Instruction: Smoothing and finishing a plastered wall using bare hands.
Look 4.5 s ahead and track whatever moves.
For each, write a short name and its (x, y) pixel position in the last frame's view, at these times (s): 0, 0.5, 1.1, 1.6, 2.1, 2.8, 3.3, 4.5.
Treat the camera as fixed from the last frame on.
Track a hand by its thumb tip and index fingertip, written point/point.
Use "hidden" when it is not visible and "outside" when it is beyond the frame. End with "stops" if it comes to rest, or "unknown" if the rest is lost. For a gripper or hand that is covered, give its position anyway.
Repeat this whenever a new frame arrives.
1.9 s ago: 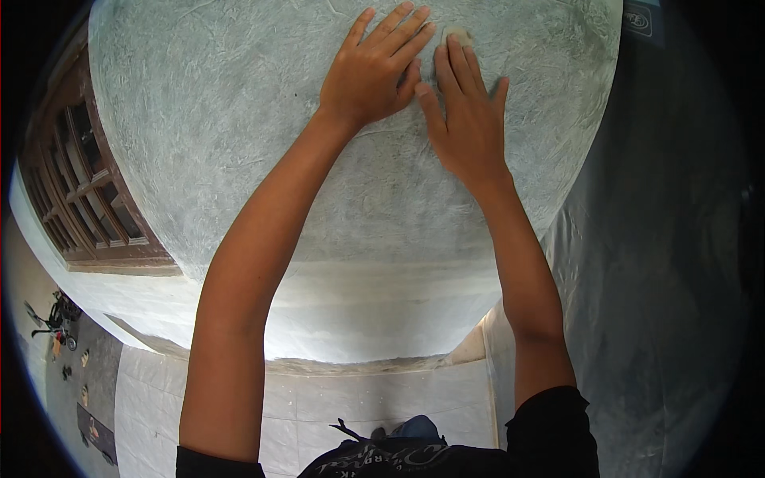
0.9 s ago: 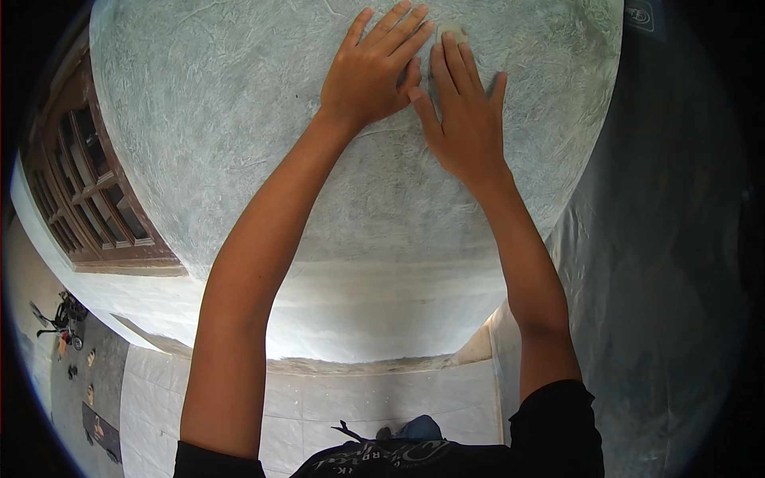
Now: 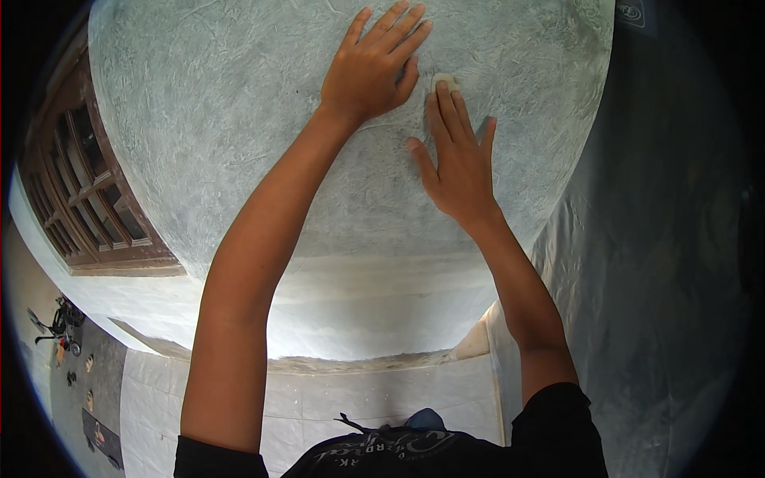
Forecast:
small pale piece of sandpaper: (445, 87) (451, 28) (464, 27) (444, 86) (455, 20) (454, 40) (444, 57) (440, 91)
right hand: (413, 117)/(433, 77) (412, 89)/(436, 48) (421, 86)/(444, 49) (418, 119)/(433, 84) (421, 81)/(438, 44) (420, 100)/(437, 61) (416, 108)/(435, 73) (409, 128)/(433, 90)

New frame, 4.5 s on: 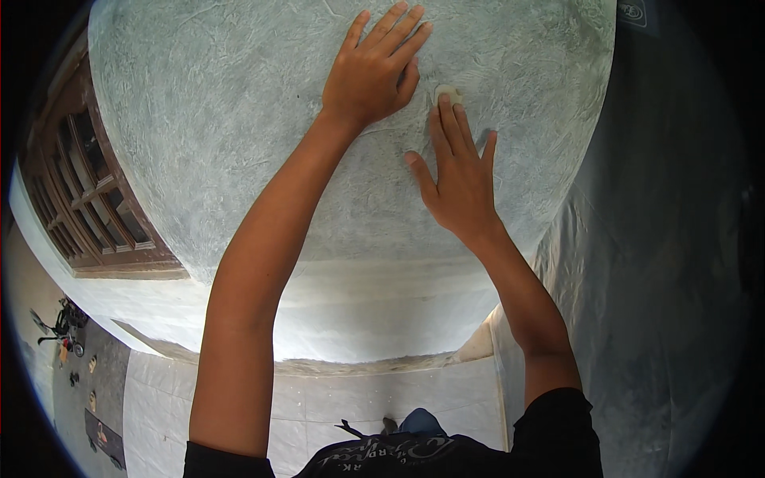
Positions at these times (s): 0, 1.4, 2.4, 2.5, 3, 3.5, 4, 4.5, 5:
small pale piece of sandpaper: (447, 98) (453, 59) (461, 34) (467, 28) (439, 96) (462, 30) (434, 78) (451, 53) (435, 68)
right hand: (415, 135)/(440, 97) (419, 113)/(442, 76) (413, 103)/(442, 51) (413, 95)/(444, 41) (404, 144)/(428, 89) (412, 106)/(441, 49) (407, 146)/(429, 90) (416, 125)/(440, 67) (416, 143)/(430, 82)

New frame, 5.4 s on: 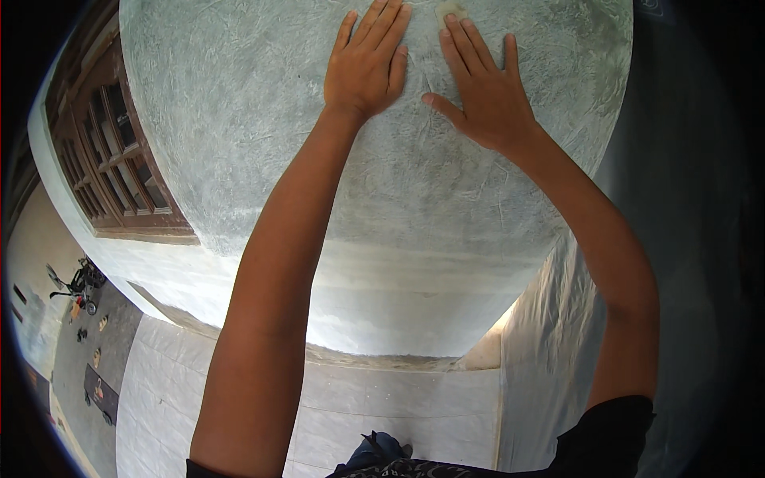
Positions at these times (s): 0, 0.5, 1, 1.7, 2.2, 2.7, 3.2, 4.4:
small pale piece of sandpaper: (452, 18) (418, 63) (448, 17) (425, 62) (476, 12) (415, 88) (469, 17) (436, 58)
right hand: (420, 112)/(434, 48) (411, 138)/(417, 70) (422, 104)/(435, 43) (421, 127)/(432, 63) (434, 98)/(448, 40) (415, 150)/(417, 88) (441, 104)/(451, 43) (427, 137)/(428, 77)

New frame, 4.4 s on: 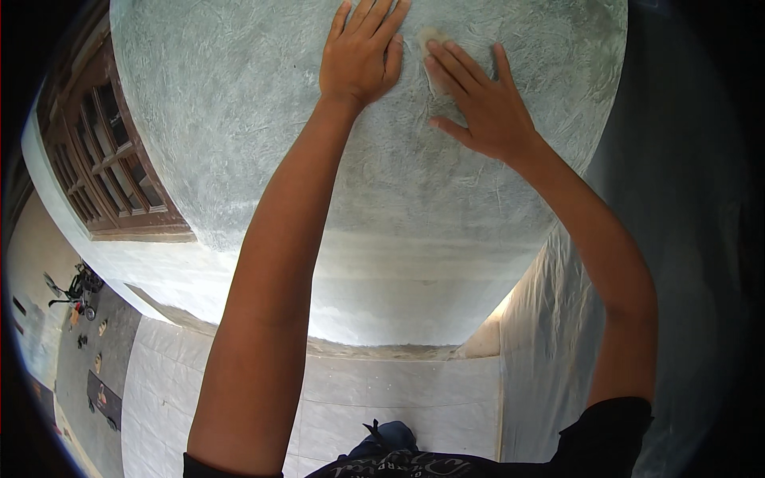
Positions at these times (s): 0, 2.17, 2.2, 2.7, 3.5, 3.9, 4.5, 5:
small pale piece of sandpaper: (435, 45) (454, 76) (457, 85) (455, 68) (458, 47) (443, 17) (434, 16) (471, 82)
left hand: (392, 32)/outside (454, 79)/(453, 39) (455, 81)/(455, 41) (452, 71)/(456, 27) (461, 66)/(471, 27) (451, 43)/(457, 3) (445, 42)/(452, 1) (467, 83)/(481, 44)
right hand: (427, 123)/(427, 64) (483, 52)/(481, 13) (483, 52)/(481, 12) (481, 50)/(478, 10) (499, 49)/(500, 11) stops

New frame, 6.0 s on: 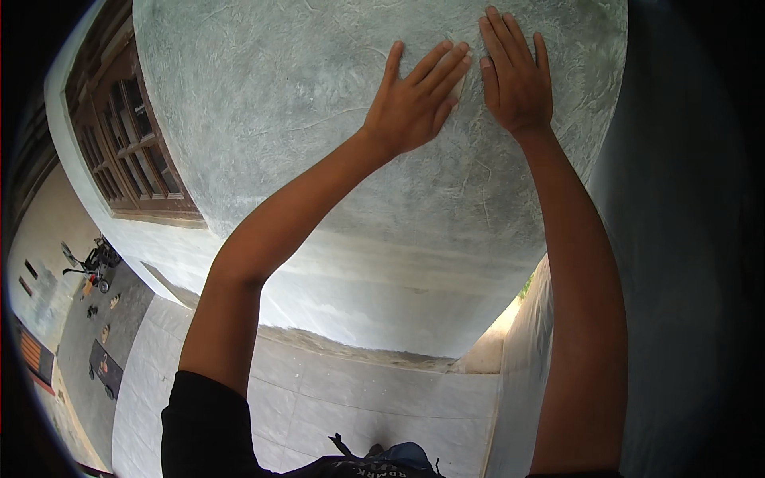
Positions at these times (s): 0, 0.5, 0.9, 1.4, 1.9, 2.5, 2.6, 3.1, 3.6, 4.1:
small pale piece of sandpaper: (455, 84) (450, 47) (463, 99) (442, 40) (460, 85) (453, 59) (467, 103) (433, 37) (459, 86) (455, 57)
left hand: (453, 85)/(467, 45) (450, 60)/(456, 21) (457, 96)/(464, 57) (446, 61)/(452, 21) (451, 78)/(459, 40) (451, 67)/(457, 26) (461, 97)/(474, 58) (444, 63)/(450, 22) (455, 83)/(460, 42) (455, 57)/(450, 15)

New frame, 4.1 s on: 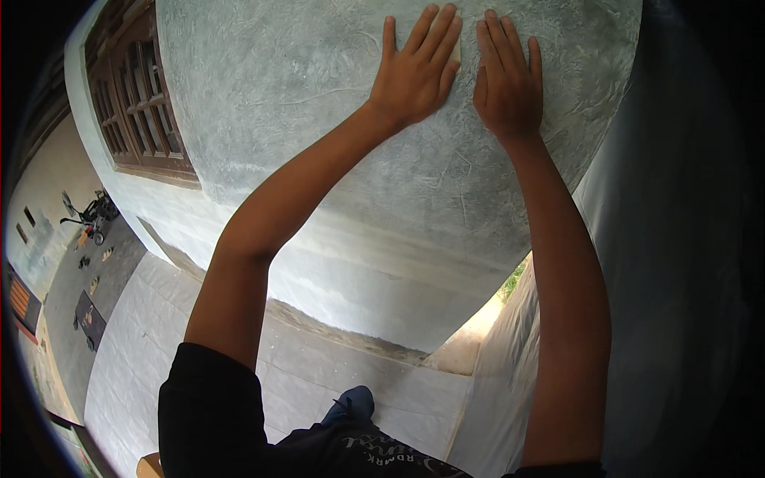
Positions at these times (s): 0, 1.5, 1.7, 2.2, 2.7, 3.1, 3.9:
small pale piece of sandpaper: (453, 51) (447, 30) (453, 92) (442, 29) (448, 56) (431, 11) (460, 94)
left hand: (453, 52)/(453, 10) (452, 55)/(456, 14) (452, 87)/(462, 47) (445, 53)/(449, 11) (450, 65)/(457, 26) (440, 35)/outside (458, 90)/(470, 50)

